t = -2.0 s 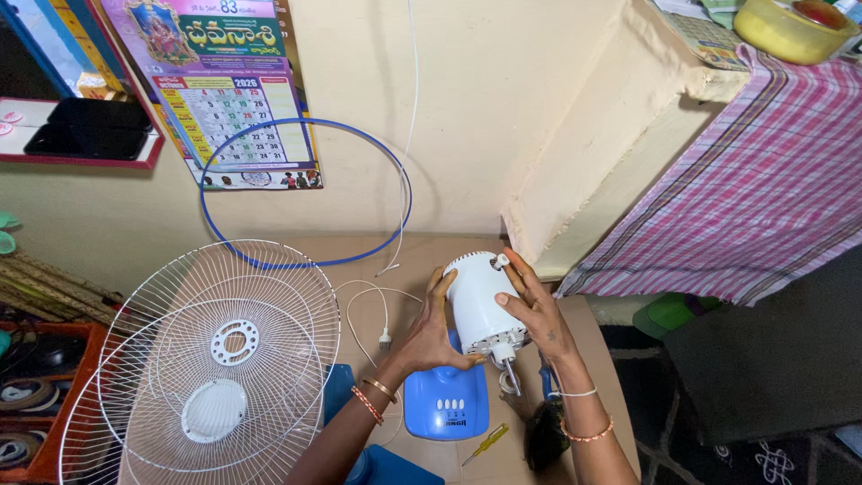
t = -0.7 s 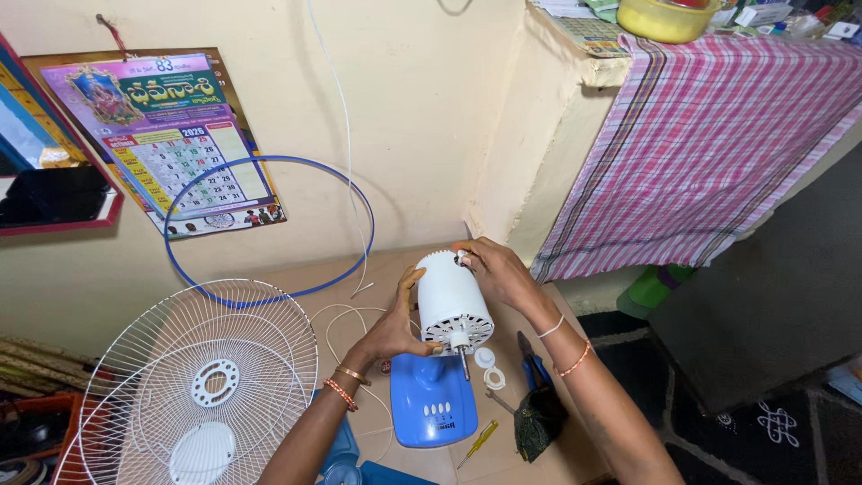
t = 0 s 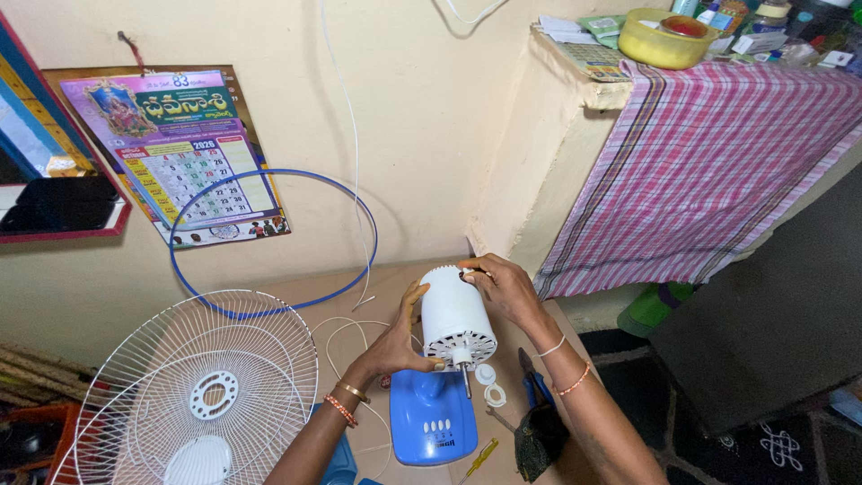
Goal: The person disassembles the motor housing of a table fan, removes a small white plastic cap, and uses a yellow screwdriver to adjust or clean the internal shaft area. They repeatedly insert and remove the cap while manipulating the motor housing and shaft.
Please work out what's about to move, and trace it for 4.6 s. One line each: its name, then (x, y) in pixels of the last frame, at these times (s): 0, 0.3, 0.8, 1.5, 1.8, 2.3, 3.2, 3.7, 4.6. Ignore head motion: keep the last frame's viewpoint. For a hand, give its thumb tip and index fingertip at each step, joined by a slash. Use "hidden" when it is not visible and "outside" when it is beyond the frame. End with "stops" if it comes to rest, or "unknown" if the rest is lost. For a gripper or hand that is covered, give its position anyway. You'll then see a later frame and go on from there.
white fan motor housing: (455, 315) (462, 311) (469, 292) (464, 283) (460, 287) (465, 337) (461, 368) (460, 366) (466, 362)
small white plastic cap with stem: (467, 272) (474, 268) (478, 258) (471, 266) (471, 272) (483, 325) (465, 348) (471, 353) (465, 322)
left hand: (439, 368)/(425, 282) (446, 325)/(418, 273) (479, 292)/(440, 253) (473, 303)/(440, 263) (470, 315)/(440, 269) (482, 375)/(448, 314) (480, 384)/(423, 324) (488, 380)/(424, 331) (466, 343)/(455, 317)
right hand: (465, 275)/(462, 264) (481, 273)/(472, 256) (481, 268)/(467, 248) (481, 270)/(465, 262) (483, 272)/(465, 269) (494, 326)/(465, 302) (469, 357)/(453, 338) (471, 367)/(472, 343) (461, 358)/(433, 310)

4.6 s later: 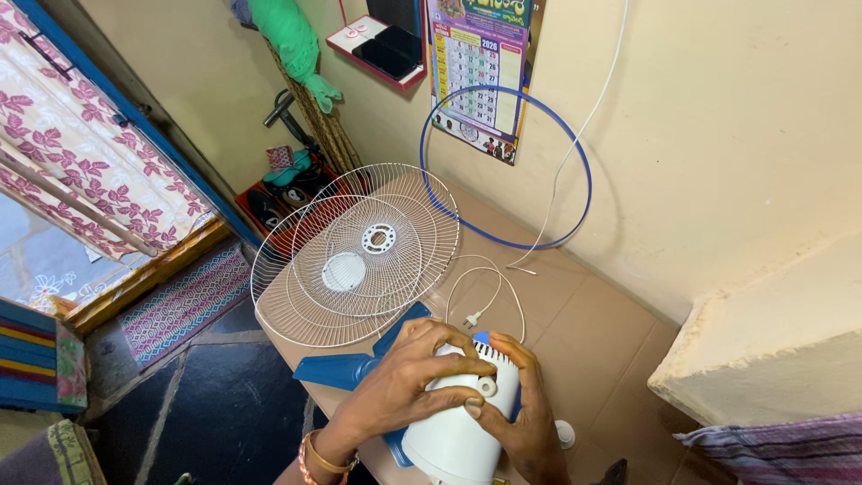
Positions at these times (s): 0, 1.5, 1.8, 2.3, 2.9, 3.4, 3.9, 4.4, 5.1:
white fan motor housing: (462, 418) (447, 424) (461, 420) (452, 423) (444, 427) (446, 430) (464, 436) (474, 435) (473, 430)
small white plastic cap with stem: (486, 387) (455, 408) (473, 402) (466, 406) (457, 414) (462, 423) (493, 427) (508, 418) (512, 400)
left hand: (471, 403)/(486, 370) (451, 427)/(452, 392) (465, 421)/(468, 388) (456, 427)/(459, 389) (447, 430)/(449, 396) (452, 434)/(448, 383) (482, 447)/(474, 361) (484, 443)/(489, 352) (491, 434)/(495, 344)
right hand: (470, 407)/(495, 341) (447, 454)/(483, 364) (466, 444)/(492, 359) (457, 450)/(489, 362) (448, 460)/(485, 368) (447, 461)/(486, 372) (475, 443)/(497, 403) (502, 427)/(513, 402) (518, 406)/(507, 381)

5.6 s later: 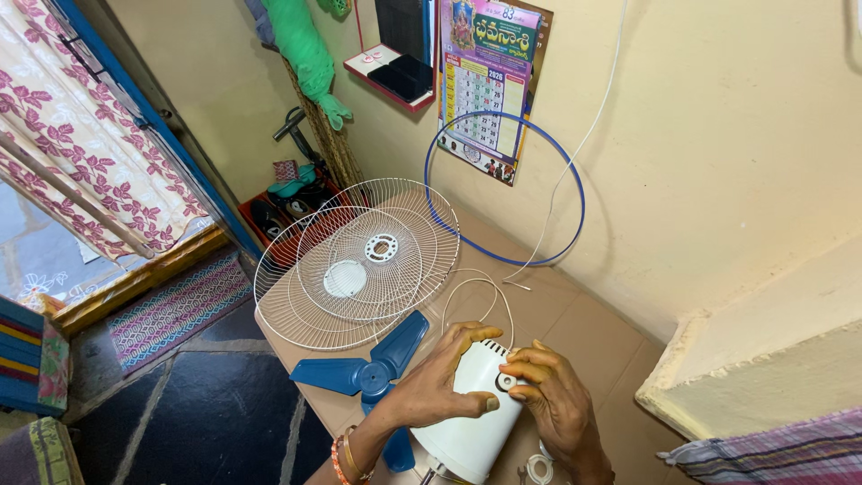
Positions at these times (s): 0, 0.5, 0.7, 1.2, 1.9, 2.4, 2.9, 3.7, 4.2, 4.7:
white fan motor housing: (474, 410) (476, 405) (477, 398) (478, 400) (498, 365) (505, 371) (478, 425) (470, 429) (474, 420) (473, 419)
small white plastic cap with stem: (506, 381) (508, 371) (511, 365) (510, 361) (530, 329) (550, 334) (514, 403) (508, 407) (513, 393) (514, 396)
left hand: (491, 409)/(496, 333) (494, 400)/(497, 326) (497, 392)/(497, 319) (497, 394)/(496, 321) (518, 354)/(513, 295) (530, 365)/(526, 301) (490, 442)/(504, 353) (487, 447)/(501, 355) (492, 436)/(506, 344) (493, 436)/(508, 347)
right hand: (508, 391)/(506, 365) (515, 380)/(511, 347) (514, 388)/(506, 350) (505, 377)/(516, 351) (528, 342)/(525, 319) (538, 344)/(561, 331) (523, 420)/(497, 387) (521, 429)/(522, 380) (508, 409)/(523, 386) (510, 412)/(519, 385)

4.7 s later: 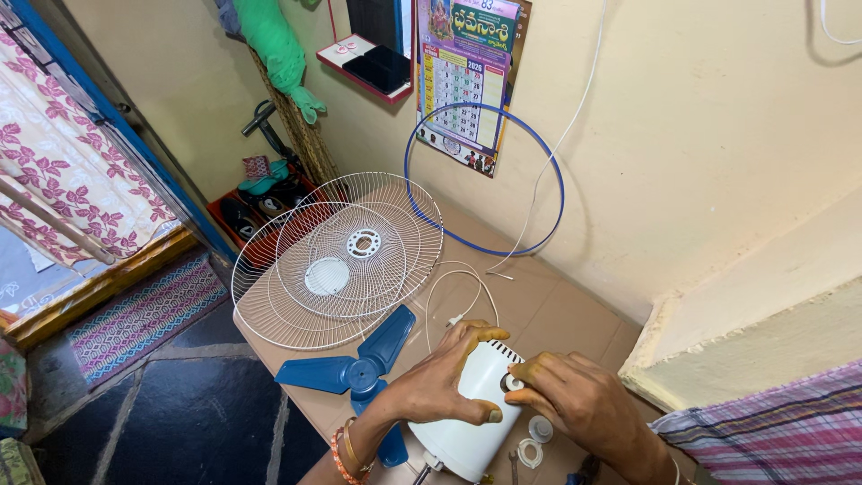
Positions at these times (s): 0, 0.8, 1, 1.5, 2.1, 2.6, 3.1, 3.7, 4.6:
white fan motor housing: (474, 408) (495, 369) (510, 344) (521, 342) stops
small white plastic cap with stem: (513, 383) (529, 338) (546, 311) (555, 308) (556, 307) (555, 307) (552, 309) hidden hidden
left hand: (495, 423)/(504, 335) (513, 371)/(514, 303) (535, 337)/(526, 278) (546, 361)/(523, 275) (542, 360)/(521, 274) (538, 360)/(520, 275) (540, 360)/(519, 275) (539, 352)/(518, 269) (537, 354)/(518, 270)
right hand: (510, 399)/(517, 372) (529, 350)/(529, 327) (542, 318)/(542, 298) (550, 313)/(558, 304) (559, 320)/(551, 297) (554, 316)/(558, 301) (552, 319)/(549, 301) (541, 306)/(560, 295) (541, 303)/(569, 302)

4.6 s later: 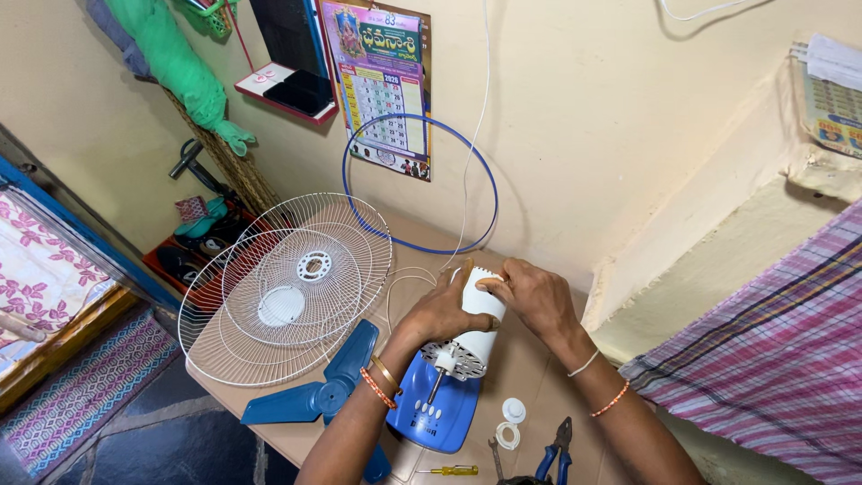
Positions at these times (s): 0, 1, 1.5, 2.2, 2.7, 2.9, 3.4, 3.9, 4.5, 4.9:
white fan motor housing: (471, 323) (453, 373) (451, 378) (448, 392) (447, 392) (447, 393) (449, 393) (445, 397) (438, 400) (451, 403)
small white plastic cap with stem: hidden (475, 346) (474, 349) (474, 365) (471, 358) (491, 354) (505, 362) (505, 369) (557, 393) (594, 410)
left hand: (489, 332)/(462, 261) (466, 407)/(441, 311) (467, 409)/(443, 314) (468, 419)/(441, 318) (463, 421)/(438, 319) (458, 426)/(438, 324) (461, 426)/(441, 323) (449, 435)/(435, 331) (444, 433)/(426, 329) (455, 437)/(442, 332)
right hand: (485, 286)/(510, 281) (488, 362)/(477, 327) (472, 364)/(474, 341) (460, 375)/(480, 358) (476, 372)/(476, 350) (497, 366)/(490, 348) (512, 365)/(499, 357) (509, 384)/(504, 345) (491, 418)/(490, 429) outside/(459, 461)

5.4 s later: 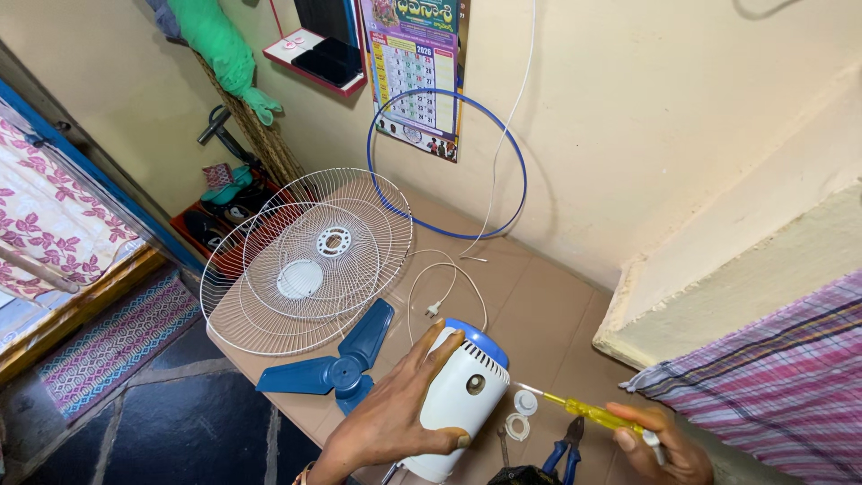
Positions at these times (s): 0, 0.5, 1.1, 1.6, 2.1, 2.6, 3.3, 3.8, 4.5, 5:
yellow screwdriver: (587, 411) (503, 403) (492, 394) (493, 390) (492, 385) (522, 398) (482, 393) (500, 396) (472, 399) (501, 409)
right hand: (624, 434)/(621, 409) (524, 423)/(523, 404) (509, 424)/(510, 400) (513, 427)/(512, 409) (502, 417)/(493, 388) (529, 425)/(535, 402) (479, 404)/(485, 378) (508, 415)/(517, 389) (482, 437)/(486, 415) (515, 444)/(522, 429)

